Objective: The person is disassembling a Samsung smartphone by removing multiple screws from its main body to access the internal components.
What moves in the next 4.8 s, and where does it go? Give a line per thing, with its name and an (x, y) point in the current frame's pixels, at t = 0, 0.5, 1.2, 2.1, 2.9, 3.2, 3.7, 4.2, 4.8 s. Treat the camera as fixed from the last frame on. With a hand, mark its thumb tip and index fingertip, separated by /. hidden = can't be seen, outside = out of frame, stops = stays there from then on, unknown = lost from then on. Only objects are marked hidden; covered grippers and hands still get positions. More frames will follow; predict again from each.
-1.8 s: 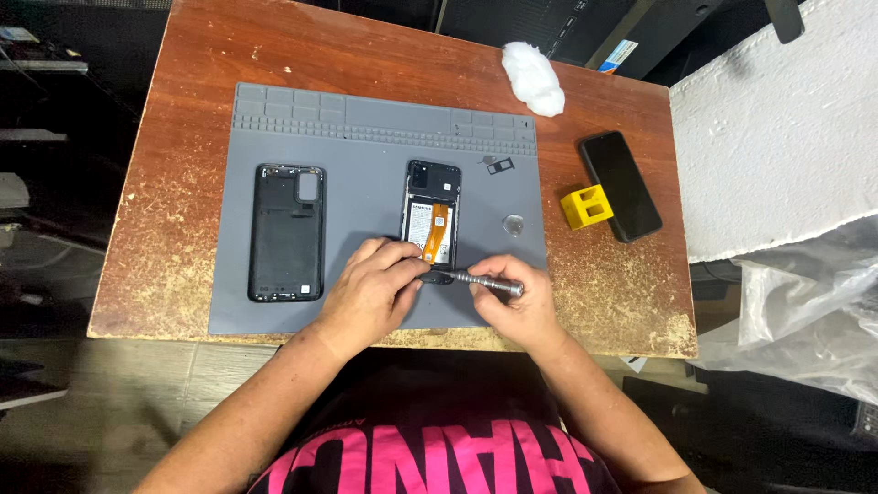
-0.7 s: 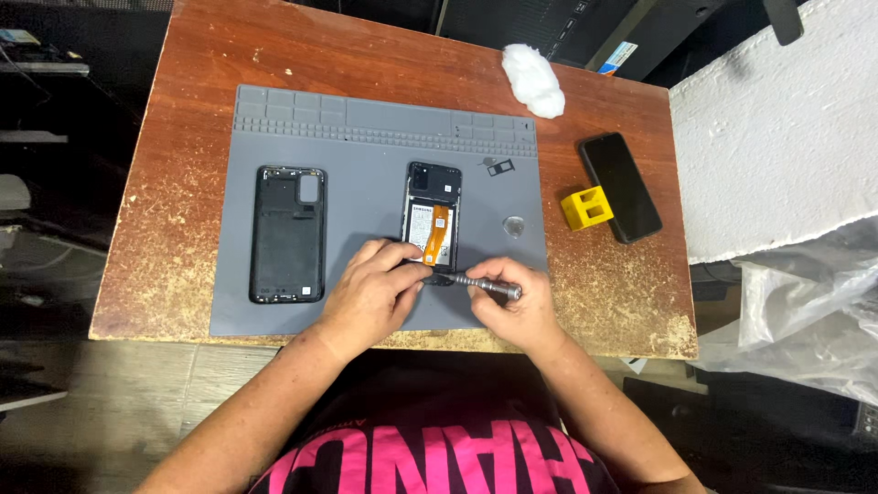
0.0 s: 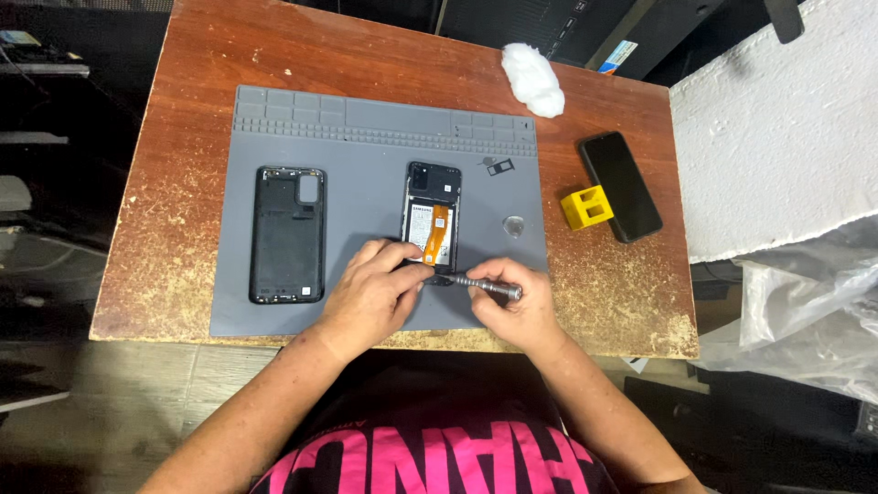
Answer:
silver precision screwdriver: (483, 284) (480, 283) (458, 248) (459, 251) (460, 255) (455, 250) (455, 246) (445, 245) (508, 148)
left hand: (417, 284)/(427, 277) (417, 285)/(429, 276) (423, 267)/(431, 269) (453, 272)/(448, 261) (449, 271)/(453, 262) (452, 280)/(441, 258) (446, 276)/(442, 257) (446, 270)/(438, 258) (421, 270)/(431, 243)
right hand: (476, 293)/(472, 274) (471, 290)/(468, 275) (446, 267)/(445, 256) (429, 270)/(460, 249) (444, 269)/(438, 255) (430, 281)/(444, 245) (428, 278)/(442, 248) (429, 263)/(461, 254) (501, 147)/(505, 137)

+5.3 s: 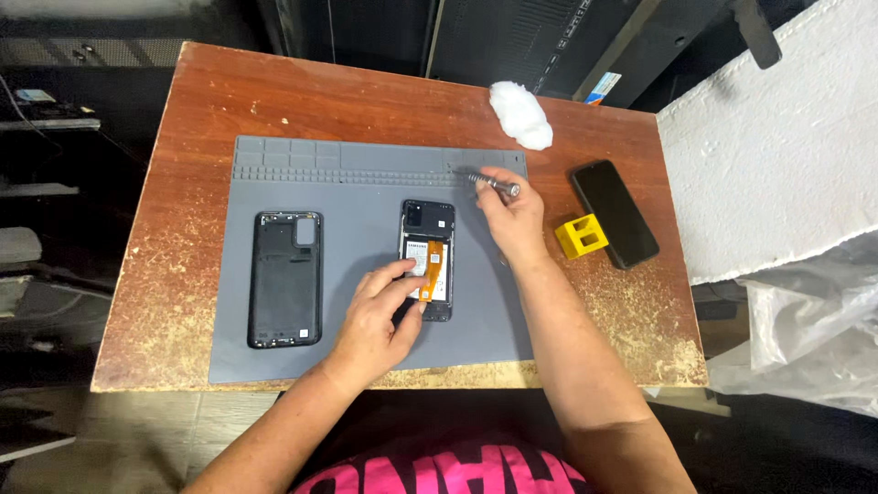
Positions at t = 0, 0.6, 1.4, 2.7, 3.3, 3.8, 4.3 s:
silver precision screwdriver: (491, 182) (499, 187) (498, 293) (483, 326) (484, 337) stops
left hand: (419, 305)/(425, 283) (416, 302)/(422, 282) (382, 296)/(405, 279) (400, 314)/(424, 303) stops
right hand: (481, 185)/(486, 171) (489, 190)/(493, 177) (490, 293)/(490, 283) (472, 332)/(473, 316) (472, 343)/(474, 328) stops

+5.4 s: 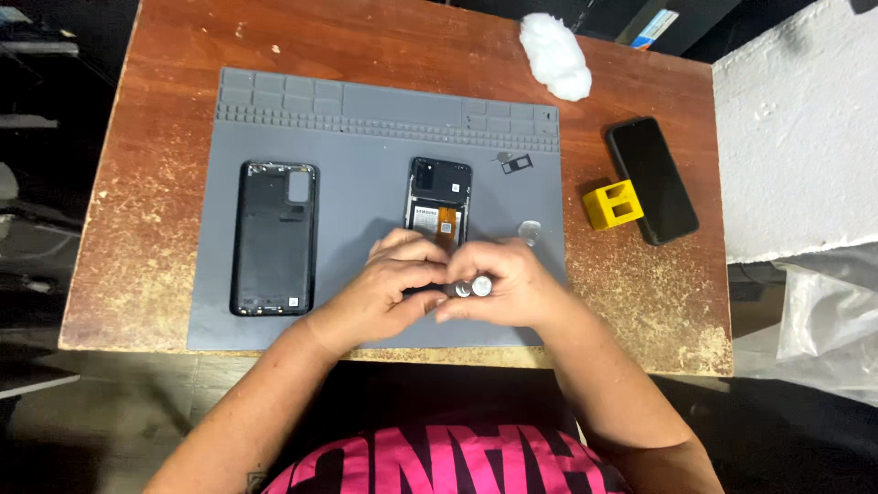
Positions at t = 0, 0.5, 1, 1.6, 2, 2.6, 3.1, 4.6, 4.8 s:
silver precision screwdriver: (469, 287) (466, 274) (461, 273) (464, 263) (461, 281) (455, 268) stops

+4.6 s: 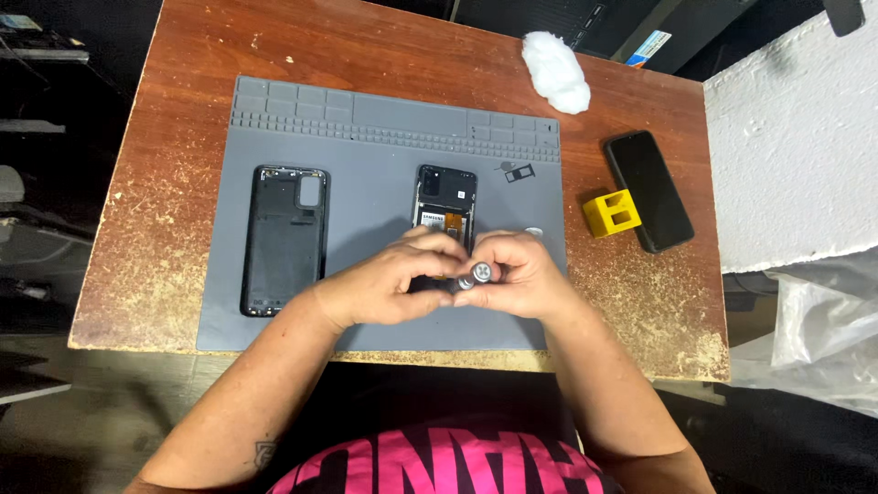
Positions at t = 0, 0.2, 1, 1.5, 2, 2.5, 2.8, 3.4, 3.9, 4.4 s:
silver precision screwdriver: (472, 277) (468, 273) (477, 271) (540, 150) (522, 144) (523, 141) (534, 146) (504, 254) (495, 254) (494, 256)
left hand: (459, 300)/(465, 288) (458, 299)/(453, 281) (445, 297)/(451, 284) (419, 253)/(433, 241) (418, 246)/(436, 247) (421, 244)/(439, 247) (419, 240)/(436, 239) stops
right hand: (452, 302)/(470, 281) (442, 301)/(460, 275) (450, 300)/(457, 272) (527, 148)/(523, 146) (506, 145)/(508, 134) (505, 143)/(507, 131) (523, 146)/(522, 136) (488, 255)/(481, 257) (475, 255)/(473, 255) (472, 257)/(469, 254)

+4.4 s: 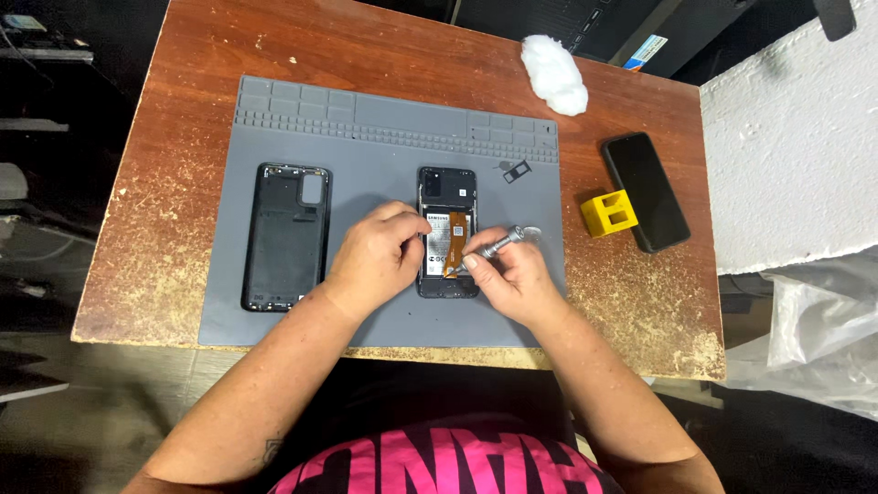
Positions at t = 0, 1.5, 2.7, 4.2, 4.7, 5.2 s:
silver precision screwdriver: (490, 250) (459, 261) (463, 263) (524, 141) (514, 146) (523, 146)
left hand: (414, 235)/(429, 231) (456, 281)/(456, 274) (461, 291)/(456, 260) (434, 252)/(440, 253) (436, 253)/(439, 254) (429, 244)/(439, 241)
right hand: (468, 251)/(466, 248) (458, 268)/(447, 260) (441, 290)/(448, 262) (515, 141)/(524, 131) (503, 148)/(512, 134) (512, 150)/(520, 138)

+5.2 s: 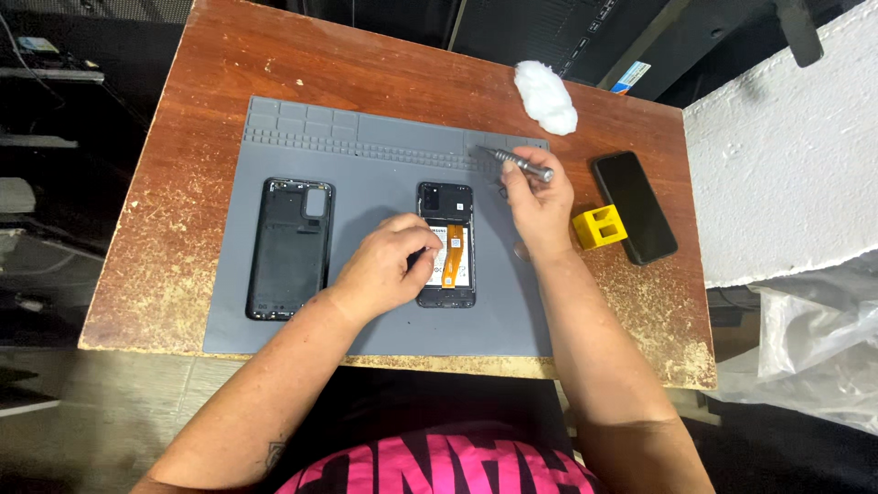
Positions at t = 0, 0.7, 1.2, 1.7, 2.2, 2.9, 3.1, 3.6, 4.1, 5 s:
silver precision screwdriver: (519, 162) (490, 280) (475, 277) (472, 279) (472, 283) (441, 267) (435, 264) (426, 258) (441, 253) (447, 241)
left hand: (429, 253)/(439, 251) (418, 249)/(431, 236) (399, 293)/(417, 281) (398, 292)/(415, 282) (400, 298)/(422, 290) (426, 287)/(423, 289) (427, 286)/(419, 291) (429, 286)/(419, 275) (408, 286)/(424, 247) (409, 289)/(424, 252)
right hand: (508, 166)/(515, 154) (477, 288)/(479, 272) (465, 284)/(467, 269) (462, 285)/(463, 271) (458, 286)/(459, 274) (406, 277)/(427, 272) (424, 286)/(404, 264) (413, 285)/(440, 275) (421, 276)/(428, 259) (428, 252)/(437, 248)

